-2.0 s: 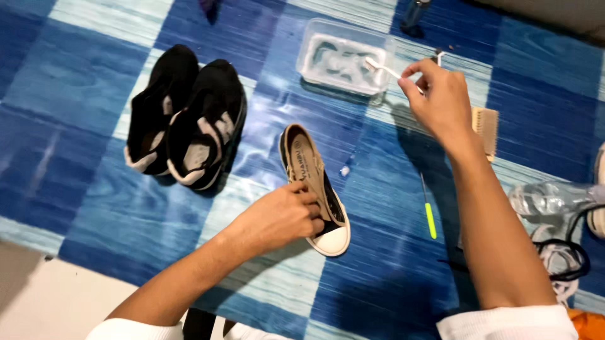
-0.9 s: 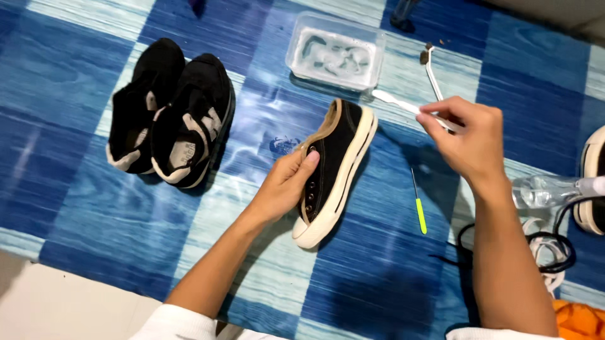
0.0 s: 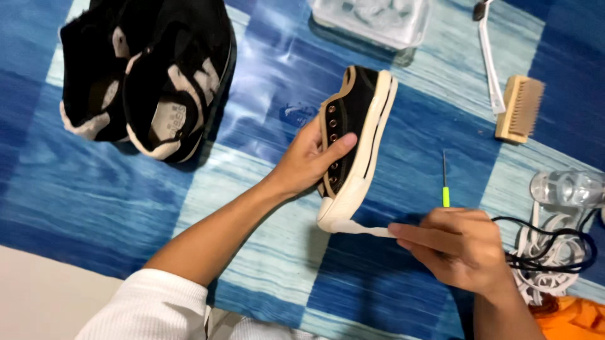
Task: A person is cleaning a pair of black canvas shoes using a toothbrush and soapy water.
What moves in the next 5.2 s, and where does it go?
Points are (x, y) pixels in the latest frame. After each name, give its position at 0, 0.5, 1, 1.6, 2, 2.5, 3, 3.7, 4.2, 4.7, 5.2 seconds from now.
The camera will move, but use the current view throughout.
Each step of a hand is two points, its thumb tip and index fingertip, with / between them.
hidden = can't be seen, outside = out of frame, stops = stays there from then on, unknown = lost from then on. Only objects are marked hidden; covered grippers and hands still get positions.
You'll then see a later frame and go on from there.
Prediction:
black canvas sneaker with white sole, unlaced: (357, 147) (358, 146) (359, 149) (353, 150) (352, 151) (351, 154) (354, 157) (356, 159) (359, 161) (355, 158) (353, 159)
white toothbrush: (383, 231) (377, 247) (367, 257) (368, 264) (376, 267) (374, 262) (401, 208) (395, 210) (397, 216) (397, 213) (374, 240)
left hand: (353, 137)/(356, 113) (346, 129)/(352, 119) (350, 132)/(354, 127) (342, 122)/(348, 112) (341, 123)/(348, 115) (343, 128)/(350, 118) (350, 137)/(354, 134) (352, 146)/(360, 130) (354, 150)/(364, 138) (351, 143)/(357, 133) (350, 141)/(357, 129)
right hand: (400, 236)/(391, 226) (390, 269)/(391, 263) (394, 269)/(376, 257) (405, 279)/(378, 269) (415, 285)/(386, 266) (397, 265)/(386, 260) (410, 215)/(412, 211) (406, 224)/(402, 216) (405, 226)/(404, 216) (406, 223)/(403, 222) (390, 246)/(382, 244)

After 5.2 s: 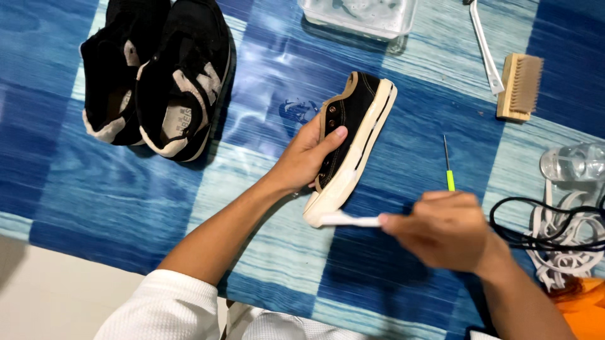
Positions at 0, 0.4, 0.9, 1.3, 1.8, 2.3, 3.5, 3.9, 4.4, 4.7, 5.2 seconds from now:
white toothbrush: (373, 222) (375, 218) (409, 161) (406, 163) (424, 135) (418, 142) (405, 166) (409, 155) (411, 167) (420, 162) (426, 160)
left hand: (345, 130)/(353, 119) (344, 130)/(353, 118) (345, 130)/(353, 113) (345, 128)/(354, 114) (343, 130)/(354, 115) (347, 134)/(354, 128) (340, 129)/(346, 122) (342, 126)/(349, 119) (346, 133)/(353, 128) (352, 143)/(358, 138) (352, 142)/(358, 140)
right hand: (390, 227)/(381, 226) (385, 225)/(381, 225) (416, 171)/(410, 168) (415, 171)/(411, 169) (432, 146)/(427, 139) (425, 155)/(420, 149) (418, 174)/(410, 170) (417, 166)/(413, 161) (418, 174)/(415, 169) (425, 170)/(421, 164) (433, 165)/(431, 160)

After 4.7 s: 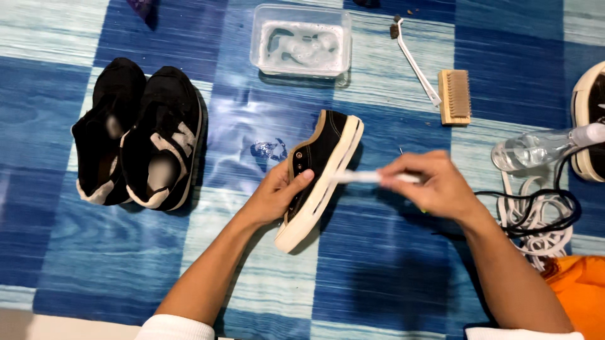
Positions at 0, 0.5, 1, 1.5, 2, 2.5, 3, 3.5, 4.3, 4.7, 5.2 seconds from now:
black canvas sneaker with white sole, unlaced: (320, 177) (319, 177) (320, 179) (318, 181) (319, 182) (314, 179) (312, 183) (329, 190) (324, 182) (314, 177) (314, 177)
white toothbrush: (376, 177) (380, 174) (398, 143) (404, 144) (409, 144) (404, 146) (400, 156) (433, 183) (417, 174) (385, 176) (374, 177)
left hand: (314, 170)/(319, 165) (314, 170)/(319, 167) (315, 175)/(319, 174) (312, 180)/(317, 180) (311, 183)/(313, 185) (304, 178)/(314, 176) (297, 190)/(303, 165) (328, 231)/(310, 229) (325, 205)/(325, 188) (317, 196)/(313, 183) (295, 171)/(316, 164)
right hand: (383, 183)/(378, 178) (387, 177)/(384, 173) (402, 149)/(402, 142) (408, 149)/(407, 142) (416, 147)/(413, 141) (406, 154)/(406, 147) (406, 162)/(403, 155) (442, 190)/(444, 172) (423, 183)/(425, 172) (390, 185)/(389, 178) (382, 186)/(380, 177)

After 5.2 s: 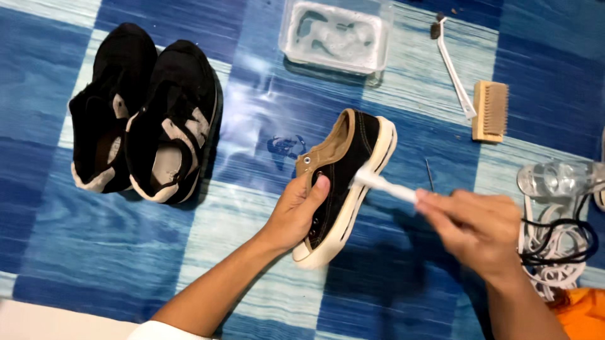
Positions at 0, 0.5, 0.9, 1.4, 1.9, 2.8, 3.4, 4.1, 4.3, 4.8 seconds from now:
black canvas sneaker with white sole, unlaced: (342, 186) (338, 183) (341, 185) (338, 188) (322, 183) (318, 189) (331, 190) (331, 183) (332, 179) (335, 180)
white toothbrush: (408, 195) (393, 206) (402, 198) (379, 290) hidden hidden (384, 47) (431, 86) (438, 101) (388, 161)
left hand: (324, 178)/(344, 171) (317, 169)/(344, 168) (320, 174)/(347, 169) (313, 171)/(331, 164) (300, 167)/(316, 154) (294, 168)/(312, 159) (308, 168)/(326, 157) (306, 158)/(329, 148) (304, 155)/(326, 145) (310, 157)/(328, 144)
right hand: (416, 205)/(417, 197) (401, 218)/(401, 204) (412, 221)/(407, 207) outside/(414, 285) unknown

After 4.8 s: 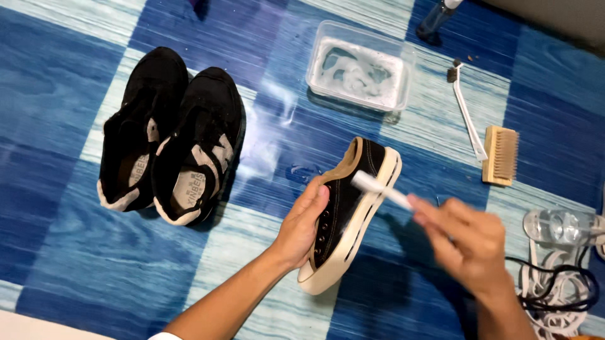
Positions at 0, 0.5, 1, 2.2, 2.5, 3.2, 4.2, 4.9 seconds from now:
white toothbrush: (402, 200) (404, 200) (409, 197) (389, 234) (388, 231) (384, 230) (371, 235) (369, 256)
left hand: (325, 189)/(342, 176) (326, 198)/(346, 191) (324, 191)/(348, 173) (327, 195)/(352, 174) (326, 193)/(350, 173) (323, 189)/(345, 167) (330, 197)/(354, 173) (329, 196)/(354, 172)
right hand: (415, 219)/(411, 202) (423, 218)/(411, 206) (424, 215)/(416, 203) (407, 241)/(395, 228) (410, 248)/(397, 239) (404, 244)/(390, 234) (398, 242)/(373, 235) (400, 242)/(376, 241)

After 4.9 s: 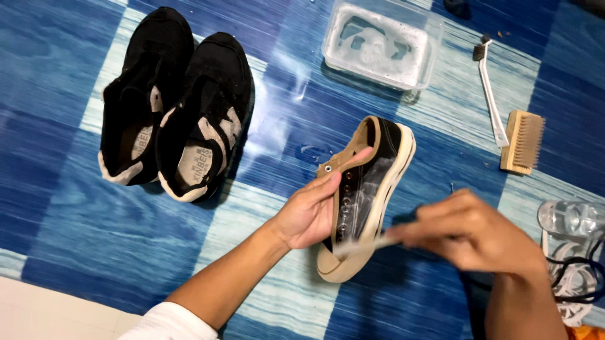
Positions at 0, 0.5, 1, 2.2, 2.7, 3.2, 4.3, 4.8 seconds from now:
white toothbrush: (383, 241) (401, 195) (410, 178) (400, 186) (402, 185) (396, 211) (404, 184) (431, 155)
left hand: (343, 177)/(370, 153) (342, 178)/(370, 154) (340, 176)/(367, 152) (320, 158)/(373, 156) (315, 152)/(373, 153) (347, 175)/(372, 170) (341, 165)/(361, 160) (340, 166)/(362, 160)
right hand: (416, 228)/(391, 226) (422, 210)/(407, 201) (425, 199)/(417, 187) (420, 202)/(407, 186) (422, 203)/(408, 188) (418, 230)/(394, 219) (424, 195)/(412, 180) (440, 177)/(436, 163)

